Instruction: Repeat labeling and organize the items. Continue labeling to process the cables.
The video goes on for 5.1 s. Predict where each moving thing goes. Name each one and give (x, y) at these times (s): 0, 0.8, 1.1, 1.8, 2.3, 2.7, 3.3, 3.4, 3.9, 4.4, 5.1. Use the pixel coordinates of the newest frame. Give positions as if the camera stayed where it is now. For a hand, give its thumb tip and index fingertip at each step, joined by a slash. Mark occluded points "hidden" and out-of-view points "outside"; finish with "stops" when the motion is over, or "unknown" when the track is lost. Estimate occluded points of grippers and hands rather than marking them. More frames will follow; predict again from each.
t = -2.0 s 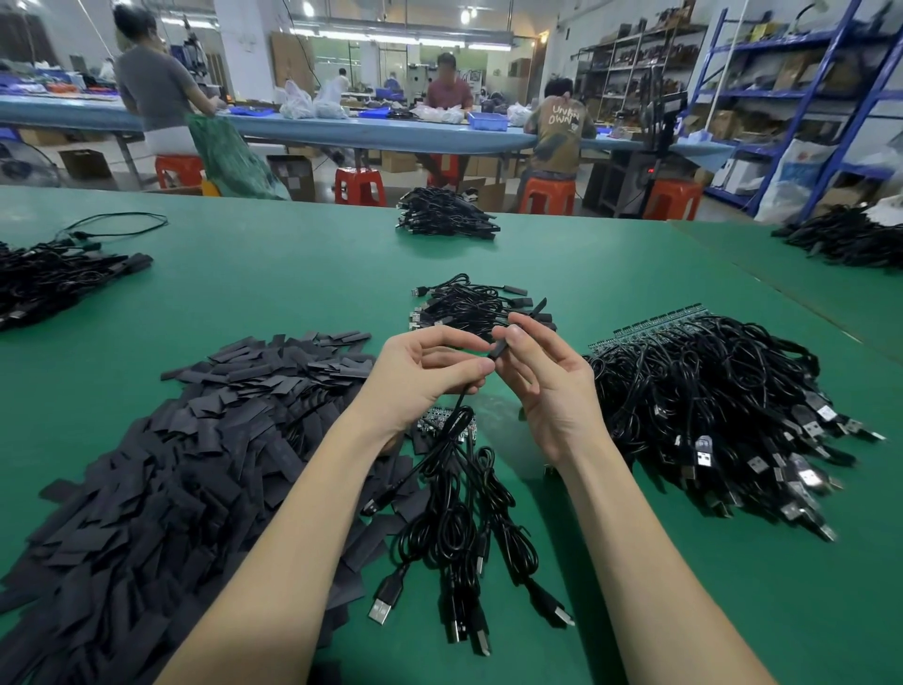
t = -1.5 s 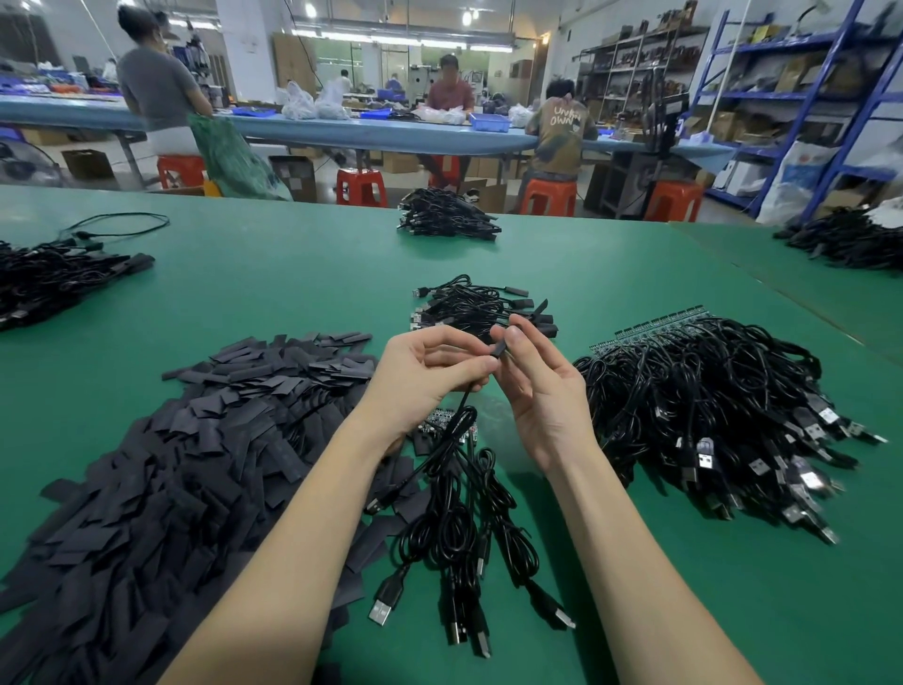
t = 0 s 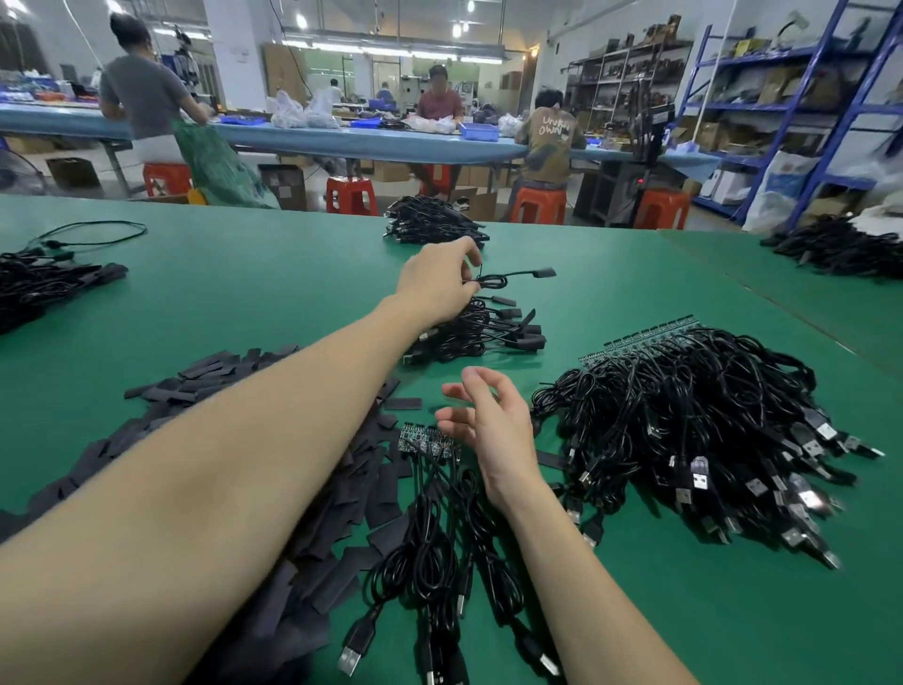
bunch of USB cables on circuit board strip: (440, 551) (440, 551) (437, 572) (445, 536) (448, 540) (438, 541) (438, 531) (434, 532) (449, 512) stops
coiled black USB cable: hidden hidden hidden hidden hidden (482, 503) (485, 495) (498, 475) (489, 464) (496, 413) (379, 460)
left hand: (475, 282)/(475, 267) (455, 360)/(458, 364) (454, 354)/(457, 362) (458, 379)/(453, 361) (462, 379)/(460, 360) (455, 373)/(459, 364) (447, 401)/(445, 381) (457, 411)/(452, 393) (473, 363)/(471, 358) (452, 338)/(457, 332) (365, 345)/(389, 376)
right hand: (467, 370)/(462, 370) (449, 391)/(445, 392) (419, 453)/(448, 434) (462, 381)/(459, 378) (463, 372)/(453, 376) (462, 370)/(450, 377) (521, 325)/(517, 335) (537, 313)/(529, 325) (537, 282)/(529, 296) (455, 375)/(456, 389) (405, 433)/(402, 425)

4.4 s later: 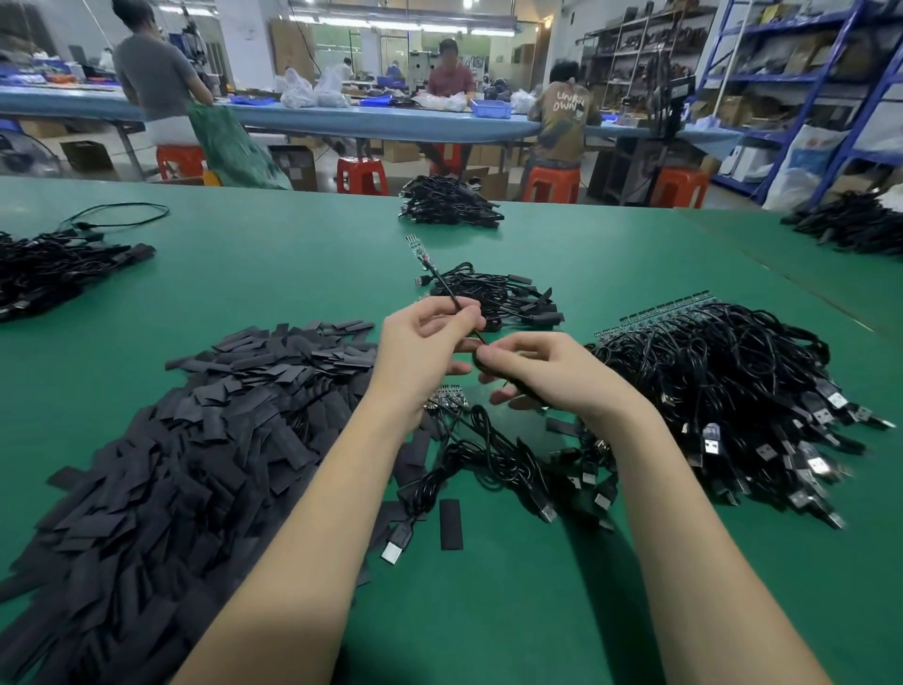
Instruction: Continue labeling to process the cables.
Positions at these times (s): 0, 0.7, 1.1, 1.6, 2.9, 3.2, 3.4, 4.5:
coiled black USB cable: (516, 381) (404, 426) (404, 424) (416, 438) (413, 449) (412, 451) (412, 450) (424, 449)
flat black sleeve: hidden hidden hidden (510, 337) (530, 319) (528, 331) (521, 329) (537, 318)
left hand: (474, 311)/(479, 305) (390, 319)/(412, 348) (396, 314)/(415, 322) (447, 300)/(470, 330) (488, 334)/(481, 363) (490, 340)/(483, 368) (484, 337)/(479, 367) (504, 344)/(504, 338)
right hand: (477, 345)/(477, 359) (429, 401)/(426, 394) (420, 409)/(422, 398) (508, 316)/(507, 327) (522, 325)/(514, 306) (523, 337)/(519, 314) (512, 338)/(512, 315) (531, 319)/(523, 313)

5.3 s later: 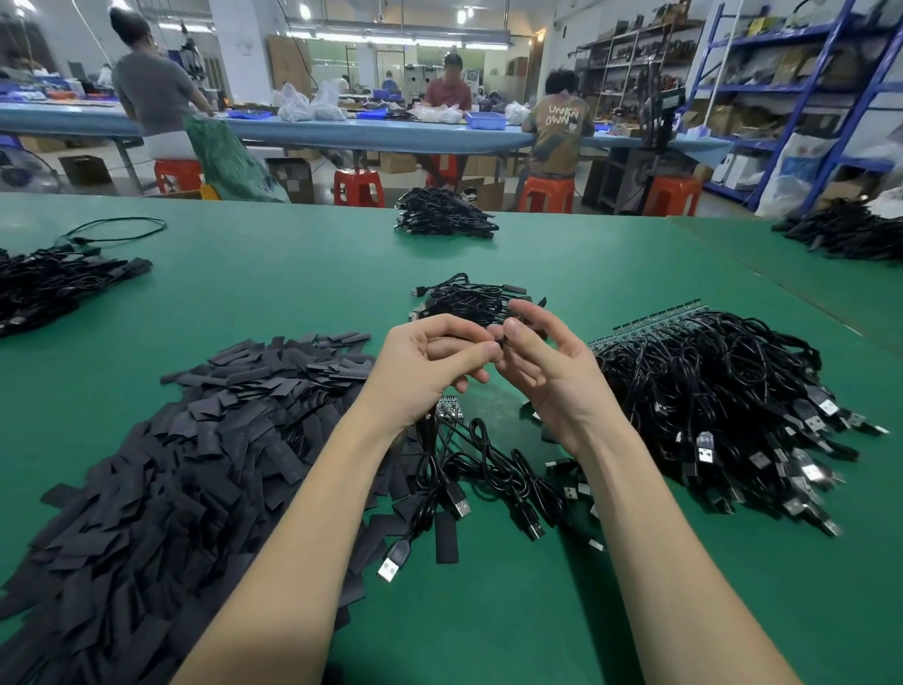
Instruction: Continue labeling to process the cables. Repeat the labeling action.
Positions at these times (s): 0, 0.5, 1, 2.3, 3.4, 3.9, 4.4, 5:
coiled black USB cable: (429, 463) (430, 464) (431, 464) (485, 271) hidden hidden hidden hidden
flat black sleeve: (505, 336) (504, 335) (507, 337) (558, 278) hidden hidden hidden hidden
left hand: (492, 352)/(487, 345) (492, 350)/(485, 348) (497, 350)/(493, 348) (487, 281)/(477, 269) (450, 360)/(450, 361) (474, 361)/(463, 351) (476, 364)/(481, 352) (485, 357)/(494, 355)
right hand: (510, 323)/(505, 308) (505, 323)/(504, 310) (508, 322)/(507, 308) (442, 377)/(446, 402) (456, 409)/(475, 405) (470, 383)/(473, 385) (474, 366)/(481, 361) (482, 365)/(475, 359)

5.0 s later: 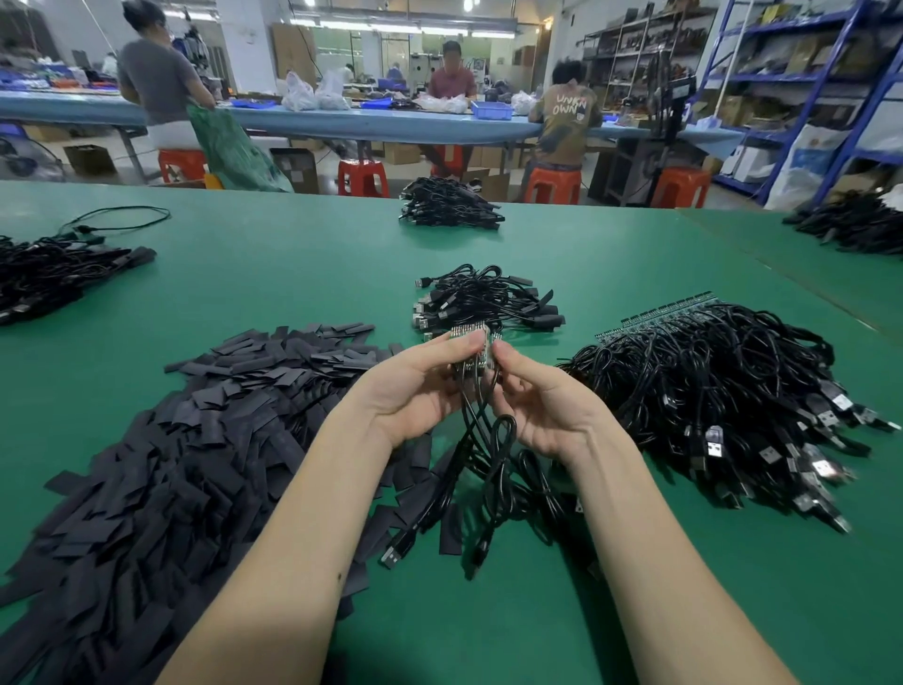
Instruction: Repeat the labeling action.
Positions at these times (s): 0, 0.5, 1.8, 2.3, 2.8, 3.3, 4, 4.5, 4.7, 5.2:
bunch of USB cables on circuit board strip: (494, 466) (467, 503) (478, 499) stops
coiled black USB cable: hidden (490, 418) (479, 393) (462, 434) stops
flat black sleeve: hidden hidden hidden (531, 345) (531, 316) stops
left hand: (491, 347)/(500, 345) (495, 394)/(489, 375) (446, 307)/(438, 296) (483, 331)/(482, 337) (501, 334)/(506, 343) (495, 335)/(502, 345) stops
right hand: (488, 355)/(481, 349) (518, 305)/(532, 302) (476, 473)/(493, 438) (511, 339)/(514, 339) (522, 322)/(511, 310) (538, 308)/(524, 306) (525, 315)/(518, 315) (529, 303)/(514, 316) stops

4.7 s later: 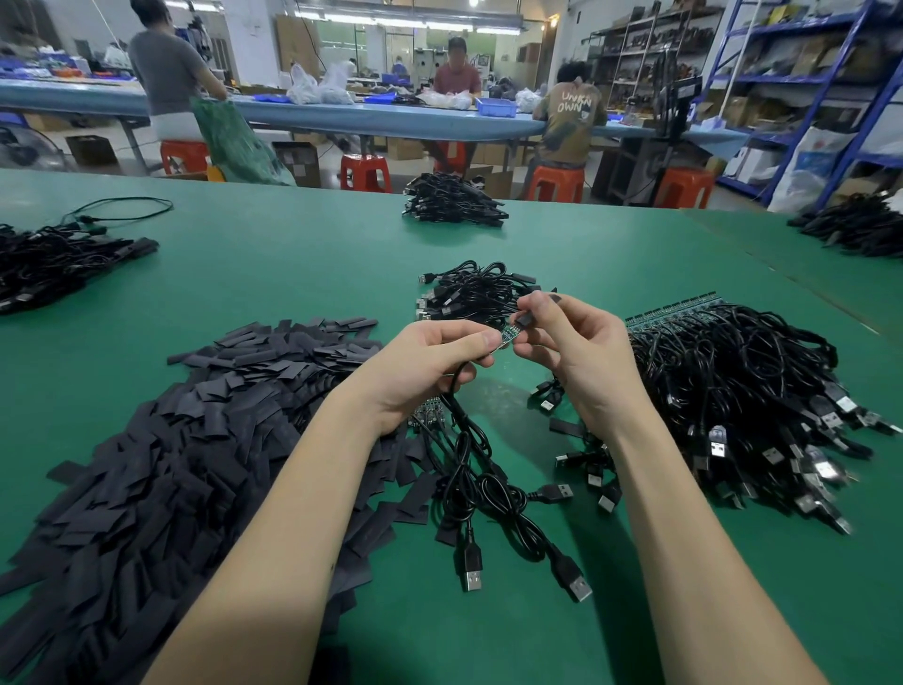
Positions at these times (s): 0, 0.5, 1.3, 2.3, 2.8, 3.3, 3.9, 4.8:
flat black sleeve: (533, 314) (536, 312) (528, 336) (534, 324) (523, 336) (520, 344) (506, 331) (509, 334)
left hand: (502, 335)/(508, 343) (500, 335)/(507, 343) (505, 345)/(499, 337) (501, 350)/(500, 345) (503, 361)/(496, 353) (505, 371)/(497, 365) (504, 349)/(499, 343) (506, 357)/(499, 350)
right hand: (534, 299)/(518, 313) (534, 298)/(522, 316) (531, 321)/(513, 327) (522, 327)/(519, 328) (512, 336)/(501, 340) (507, 349)/(495, 351) (512, 318)/(513, 292) (519, 315)/(516, 297)

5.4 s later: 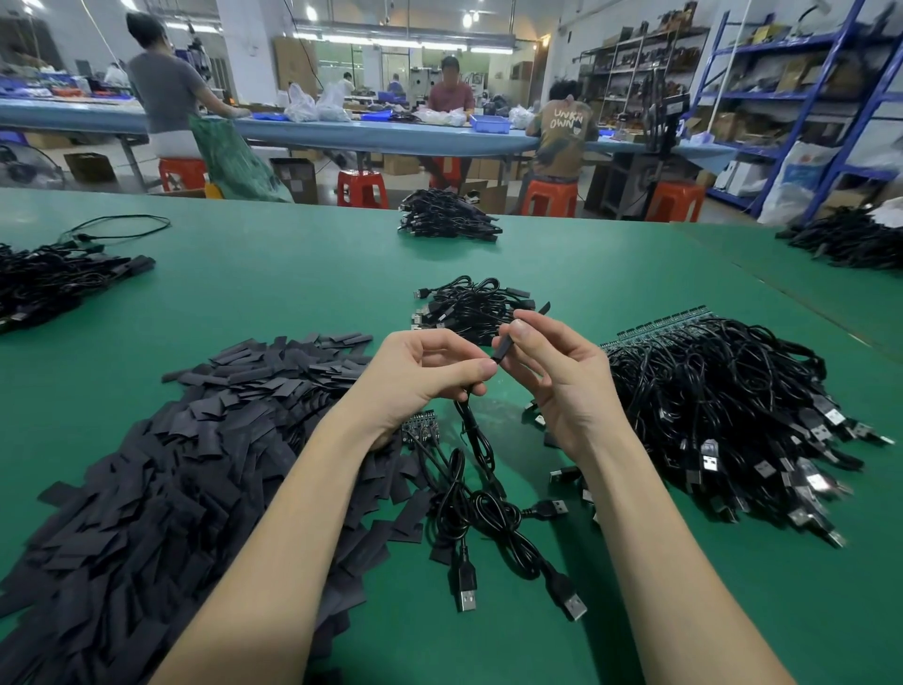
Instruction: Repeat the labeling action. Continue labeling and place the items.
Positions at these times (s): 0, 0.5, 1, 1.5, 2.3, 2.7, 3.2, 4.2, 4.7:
coiled black USB cable: (477, 443) (478, 443) (477, 443) (475, 445) (478, 444) (483, 440) (458, 420) (481, 292) hidden
flat black sleeve: (502, 347) (500, 349) (498, 354) (504, 348) (503, 351) (508, 345) (530, 339) (515, 286) (514, 280)
left hand: (497, 370)/(492, 365) (498, 372)/(491, 365) (500, 376)/(492, 367) (500, 372)/(492, 363) (495, 372)/(496, 358) (504, 361)/(505, 348) (507, 346)/(513, 338) (499, 287)/(505, 281) (489, 330)/(490, 318)
right hand: (515, 329)/(513, 316) (503, 335)/(509, 310) (499, 337)/(503, 313) (516, 333)/(515, 309) (509, 336)/(510, 320) (519, 334)/(523, 321) (540, 336)/(540, 333) (472, 378)/(468, 393) (470, 383)/(463, 399)

